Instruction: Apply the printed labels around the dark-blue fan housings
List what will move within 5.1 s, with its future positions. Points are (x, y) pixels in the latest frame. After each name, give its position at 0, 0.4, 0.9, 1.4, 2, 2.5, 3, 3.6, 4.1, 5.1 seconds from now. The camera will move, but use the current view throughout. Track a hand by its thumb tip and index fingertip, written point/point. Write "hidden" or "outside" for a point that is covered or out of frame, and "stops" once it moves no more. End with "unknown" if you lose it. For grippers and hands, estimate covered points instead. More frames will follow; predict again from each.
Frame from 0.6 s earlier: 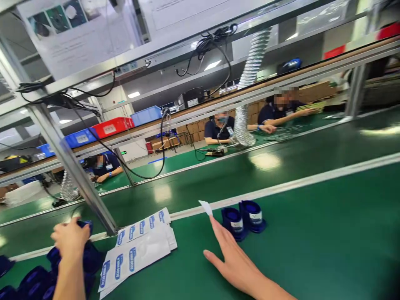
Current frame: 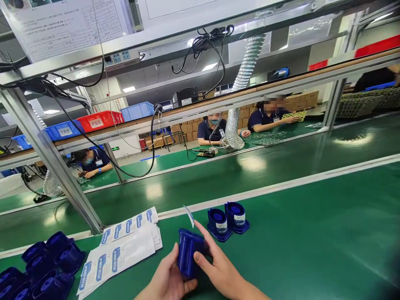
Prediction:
dark-blue fan housing: (189, 253) (183, 250) (183, 249) (184, 252) (182, 259) (177, 251) (170, 243) (173, 249) (175, 251) (174, 253)
blue and white printed label: (189, 216) (189, 219) (186, 223) (183, 228) (186, 219) (182, 221) (192, 243) (188, 255) (189, 257) (188, 258)
left hand: (178, 241)/(192, 252) (183, 265)/(183, 244) (179, 269)/(180, 247) (184, 280)/(175, 241) (199, 287)/(180, 247) (189, 273)/(177, 242) (179, 269)/(173, 234) (182, 271)/(176, 233) stops
right hand: (193, 252)/(192, 222) (198, 241)/(193, 225) (197, 243)/(190, 228) (196, 247)/(188, 233) (191, 252)/(192, 227) (186, 288)/(188, 231) (198, 240)/(202, 246) (191, 246)/(199, 261) (192, 250)/(200, 263) (191, 250)/(199, 263)

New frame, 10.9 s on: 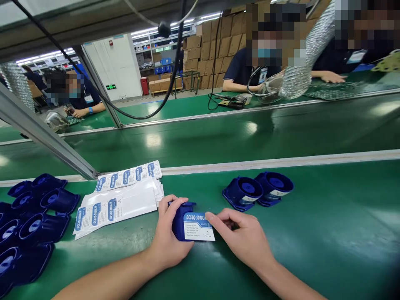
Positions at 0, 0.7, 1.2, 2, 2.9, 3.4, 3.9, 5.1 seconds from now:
dark-blue fan housing: (183, 222) (192, 230) (196, 236) (197, 215) (191, 223) (193, 229) stops
blue and white printed label: (198, 227) (203, 235) (208, 246) (203, 215) (196, 222) (199, 228) (199, 229) (200, 232)
left hand: (189, 232)/(189, 201) (194, 238)/(200, 214) (201, 240)/(205, 223) (199, 237)/(182, 200) (189, 237)/(189, 213) (194, 240)/(191, 220) (196, 242)/(189, 219) (200, 244)/(190, 227)
right hand: (207, 214)/(212, 224) (192, 249)/(193, 205) (198, 241)/(200, 216) (215, 240)/(207, 189) (199, 242)/(196, 213) (201, 246)/(197, 217) (201, 250)/(200, 221) (205, 253)/(203, 224)

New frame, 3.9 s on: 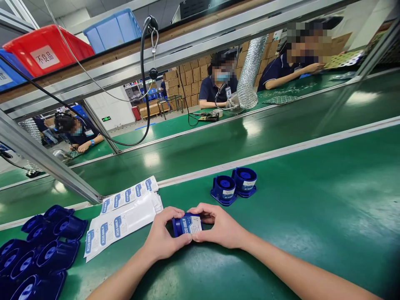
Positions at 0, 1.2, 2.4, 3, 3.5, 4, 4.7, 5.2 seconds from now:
dark-blue fan housing: (186, 226) (187, 227) (189, 233) (190, 234) (191, 242) (190, 239) (191, 246) (191, 241)
blue and white printed label: (191, 225) (192, 227) (193, 235) (191, 235) (193, 245) (193, 242) (193, 251) (192, 249)
left hand: (191, 237)/(183, 219) (193, 236)/(184, 224) (185, 215)/(183, 207) (180, 215)/(182, 211) (180, 221)/(184, 216) (181, 220)/(183, 212) (183, 224)/(183, 211) (175, 224)/(178, 212)
right hand: (194, 240)/(192, 219) (196, 240)/(195, 220) (189, 255)/(187, 224) (186, 251)/(188, 229) (184, 224)/(195, 233) (187, 252)/(186, 233) (187, 242)/(188, 236) (195, 230)/(184, 224)

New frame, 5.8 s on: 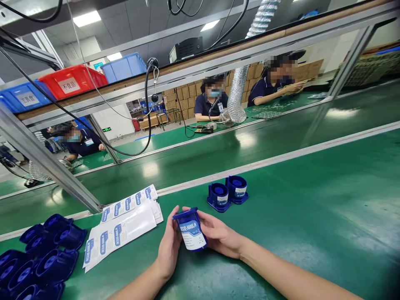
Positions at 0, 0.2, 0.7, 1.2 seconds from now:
dark-blue fan housing: (191, 229) (189, 235) (182, 230) (182, 229)
blue and white printed label: (193, 234) (190, 242) (182, 240) (181, 239)
left hand: (168, 222)/(177, 208) (173, 227)/(177, 210) (173, 223)/(173, 211) (184, 231)/(175, 213)
right hand: (199, 227)/(184, 211) (199, 235)/(180, 214) (186, 237)/(183, 207) (187, 234)/(183, 207)

